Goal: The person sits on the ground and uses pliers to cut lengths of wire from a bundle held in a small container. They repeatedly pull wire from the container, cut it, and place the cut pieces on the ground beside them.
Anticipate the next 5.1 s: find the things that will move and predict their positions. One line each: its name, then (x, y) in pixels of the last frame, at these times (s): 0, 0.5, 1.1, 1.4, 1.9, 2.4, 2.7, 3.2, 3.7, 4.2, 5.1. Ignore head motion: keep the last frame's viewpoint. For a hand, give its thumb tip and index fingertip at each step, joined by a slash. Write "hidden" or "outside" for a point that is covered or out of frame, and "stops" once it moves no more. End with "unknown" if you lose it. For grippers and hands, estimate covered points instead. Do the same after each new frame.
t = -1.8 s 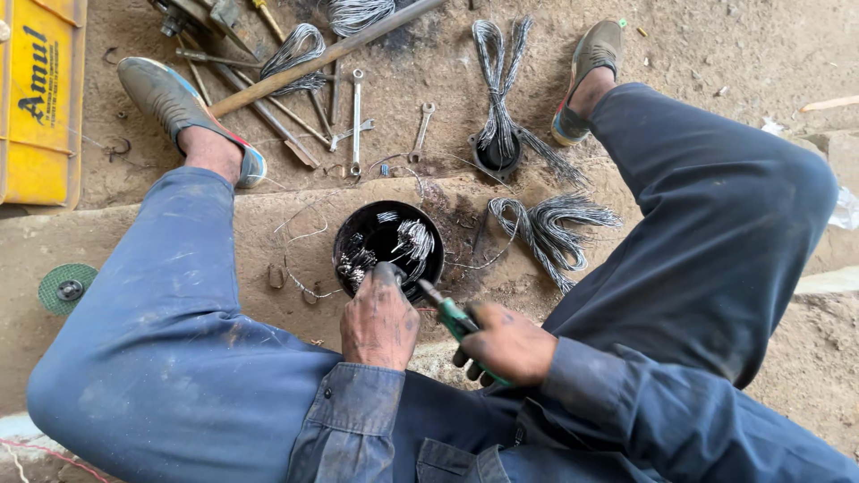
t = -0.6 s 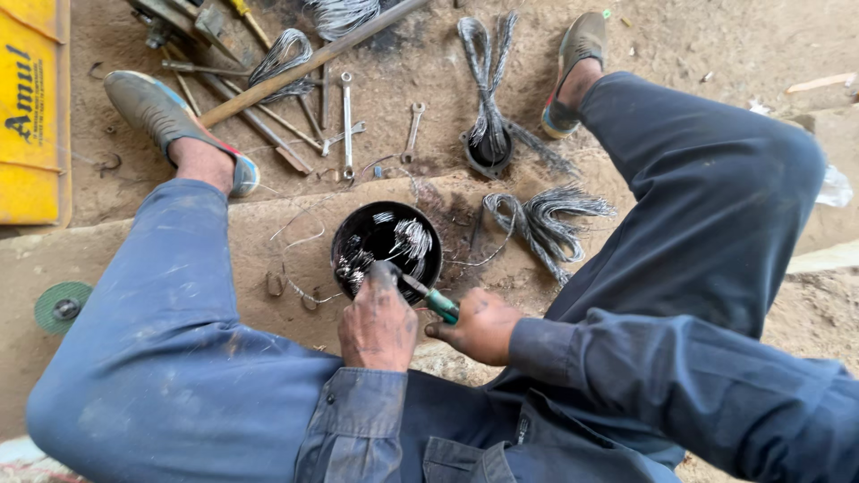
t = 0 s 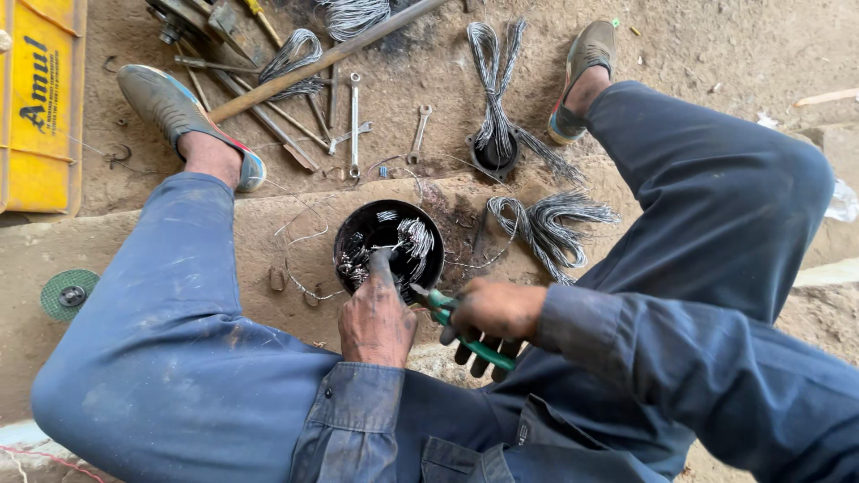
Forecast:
green-handled pliers: (454, 317) (449, 300) (455, 309) (451, 304) (440, 308) (482, 289) (494, 276) (504, 263) (499, 269) (500, 267) (510, 262)
left hand: (393, 296)/(382, 250) (397, 298)/(384, 253) (406, 306)/(380, 252) (409, 304)/(377, 256) (400, 294)/(386, 256) (399, 275)/(391, 256) (376, 271)/(315, 223) (424, 309)/(402, 293) (422, 284)/(423, 288) (435, 278)/(413, 277) (447, 269)/(438, 243)
right hand: (450, 328)/(448, 338) (455, 306)/(442, 299) (456, 307)/(448, 327) (459, 293)/(452, 319) (462, 334)/(448, 309) (490, 316)/(478, 278) (503, 306)/(483, 265) (511, 300)/(494, 259) (509, 307)/(488, 259) (507, 303)/(487, 258) (511, 304)/(490, 252)

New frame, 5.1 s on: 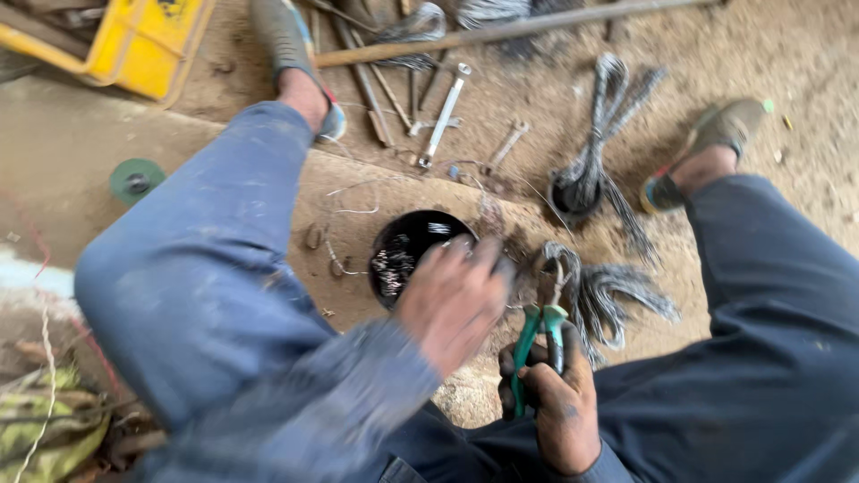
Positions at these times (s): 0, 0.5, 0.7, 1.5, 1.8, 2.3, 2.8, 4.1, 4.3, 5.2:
green-handled pliers: (548, 330) (535, 325) (534, 322) (472, 338) (471, 338) (469, 326) (477, 347) (484, 338) (489, 341) (477, 338)
left hand: (480, 305)/(483, 275) (451, 337)/(437, 315) (446, 305)/(429, 294) (430, 296)/(432, 287) (422, 294)/(422, 289) (423, 303)/(428, 278) (424, 296)/(427, 287) (428, 299)/(431, 294) (426, 294)/(425, 289) (427, 312)/(428, 275)
right hand: (529, 373)/(532, 309) (523, 363)/(525, 308) (522, 362)/(523, 311) (484, 363)/(463, 361) (474, 350)/(462, 358) (466, 352)/(476, 311) (489, 361)/(467, 363) (461, 352)/(478, 367) (488, 372)/(493, 356) (488, 339)/(478, 340)

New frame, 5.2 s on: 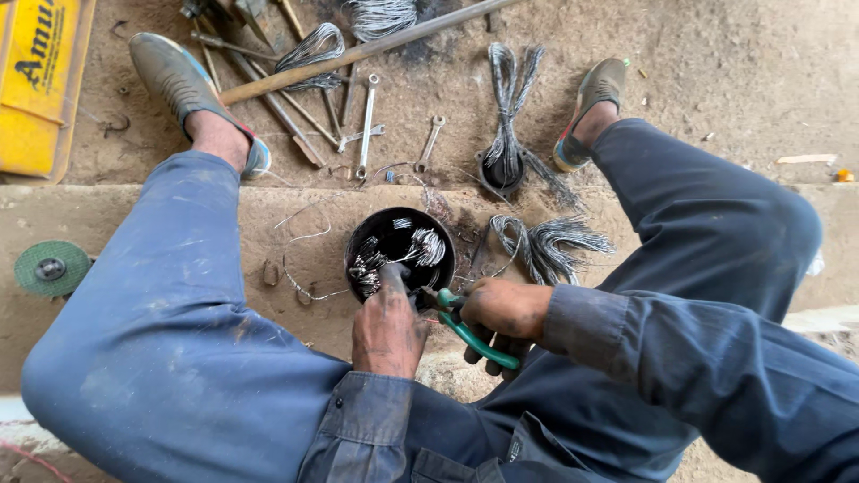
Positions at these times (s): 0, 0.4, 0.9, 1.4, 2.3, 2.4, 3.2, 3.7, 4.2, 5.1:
green-handled pliers: (462, 319) (468, 327) (453, 325) (527, 284) (577, 247) (575, 251) (479, 327) (490, 309) (502, 289) (502, 289)
cylindrical motor housing: (400, 258) (405, 259) (404, 259) (412, 254) (420, 243) (419, 234) (394, 248) (397, 263) (340, 237) (449, 220)
left hand: (408, 312)/(398, 278) (410, 305)/(406, 281) (417, 303)/(403, 272) (398, 274)/(362, 240) (424, 252)/(441, 242) (437, 261)/(446, 232) (411, 241)/(385, 225) (444, 295)/(435, 296) (336, 236)/(324, 259) (383, 228)/(392, 229)
right hand: (473, 316)/(463, 321) (450, 322)/(455, 343) (437, 339)/(458, 363) (493, 292)/(496, 315) (518, 268)/(508, 287) (513, 270)/(507, 291) (472, 337)/(490, 329) (458, 280)/(460, 284) (445, 223)/(438, 224) (490, 188)/(505, 197)

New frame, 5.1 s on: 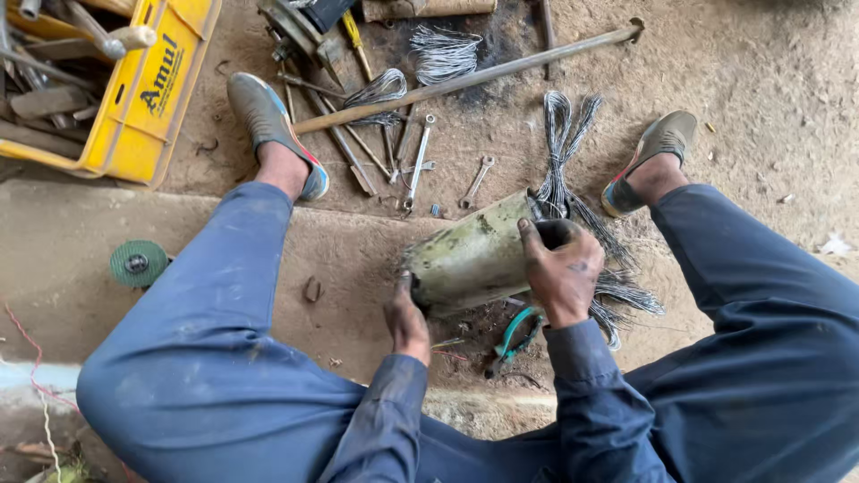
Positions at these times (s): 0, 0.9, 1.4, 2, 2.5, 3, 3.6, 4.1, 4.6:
cylindrical motor housing: (481, 255) (442, 288) (438, 320) (442, 310) (432, 312) (414, 310) (421, 316) (426, 313) (425, 299)
bundle of silver winding wire: hidden (440, 321) (436, 372) (441, 348) hidden hidden (415, 349) (415, 348) (405, 347)
loose silver wire strands: hidden (326, 399) (325, 471) (282, 446) (347, 353) (328, 430) (343, 278) (431, 383) (402, 387)
left hand: (415, 256)/(426, 257) (399, 300)/(392, 279) (405, 339)/(396, 316) (415, 365)/(398, 400) (429, 368)/(427, 350) (440, 328)/(428, 320) (429, 339)/(398, 353) (459, 199)/(450, 193) (443, 236)/(438, 231)
right hand: (526, 228)/(540, 237) (443, 401)/(435, 364) (459, 299)/(462, 272) (473, 264)/(450, 256) (444, 276)/(433, 262) (438, 297)/(420, 267) (440, 283)/(418, 259) (436, 280)/(421, 260) (419, 316)/(416, 260)

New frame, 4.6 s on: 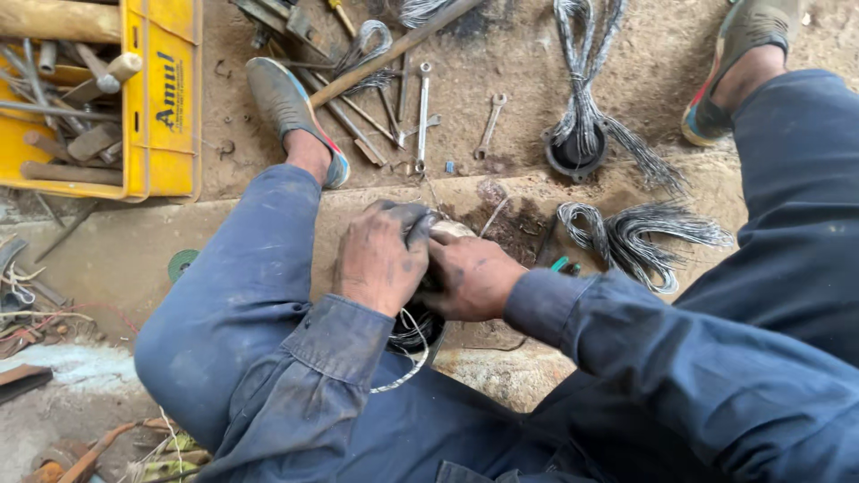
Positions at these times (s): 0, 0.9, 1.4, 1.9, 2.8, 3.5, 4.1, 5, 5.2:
cylindrical motor housing: (423, 284) (420, 284) (424, 279) (416, 280) (414, 304) stops
bundle of silver winding wire: (408, 335) (407, 318) (426, 316) (432, 315) (416, 342) stops
loose silver wire strands: (405, 376) (441, 155) (408, 208) (397, 208) hidden (508, 137) (363, 223) (399, 159) (446, 135)
left hand: (423, 218)/(422, 211) (282, 365)/(293, 334) (392, 334)/(395, 317) (402, 324)/(411, 302) (313, 288)/(320, 259) (450, 195)/(414, 135) (396, 315)/(396, 304) (366, 220)/(362, 204) (418, 248)/(406, 214)
right hand: (423, 301)/(417, 242) (435, 176)/(424, 187) (409, 228)/(414, 224) (402, 230)/(406, 223) (411, 217)/(415, 220) (468, 151)/(443, 191) (381, 228)/(382, 207) (406, 182)/(382, 217) (412, 187)/(394, 199)

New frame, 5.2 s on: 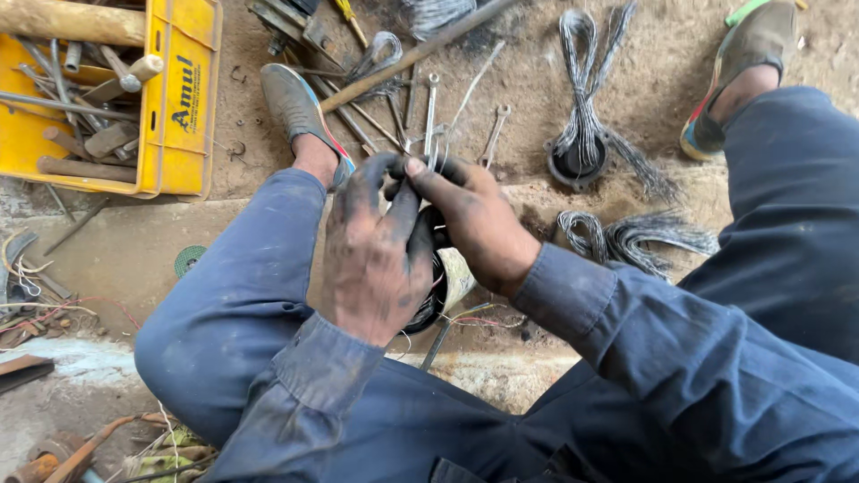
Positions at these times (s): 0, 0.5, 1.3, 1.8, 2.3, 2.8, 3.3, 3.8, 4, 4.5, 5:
cylindrical motor housing: (435, 284) (435, 284) (435, 295) (435, 290) (432, 290) (439, 299) (441, 296) (446, 316) stops
bundle of silver winding wire: (424, 313) (420, 314) (439, 348) (423, 327) (418, 331) (402, 365) (210, 383) (236, 249) (272, 184) (444, 172) (501, 239)
loose silver wire strands: (454, 121) (428, 130) (362, 209) (375, 214) (370, 209) (368, 221) (385, 222) (429, 173) (479, 153) hidden hidden
left hand: (423, 228)/(413, 194) (395, 324)/(404, 313) (435, 358)/(416, 366) (440, 348)/(422, 343) (444, 346)/(428, 365) (393, 412)/(387, 412) (325, 394)/(325, 413) (169, 300)/(221, 328) (259, 223)/(320, 239) (453, 230)/(442, 218) (527, 303)/(519, 290)
right hand: (420, 171)/(403, 183) (412, 190)/(411, 193) (402, 251)/(400, 236) (401, 240)/(401, 230) (404, 253)/(405, 242) (410, 259)/(411, 249) (411, 241)/(414, 238) (457, 209)/(466, 215) (501, 186)/(506, 198) (471, 228)/(443, 211) (534, 174)/(512, 207)

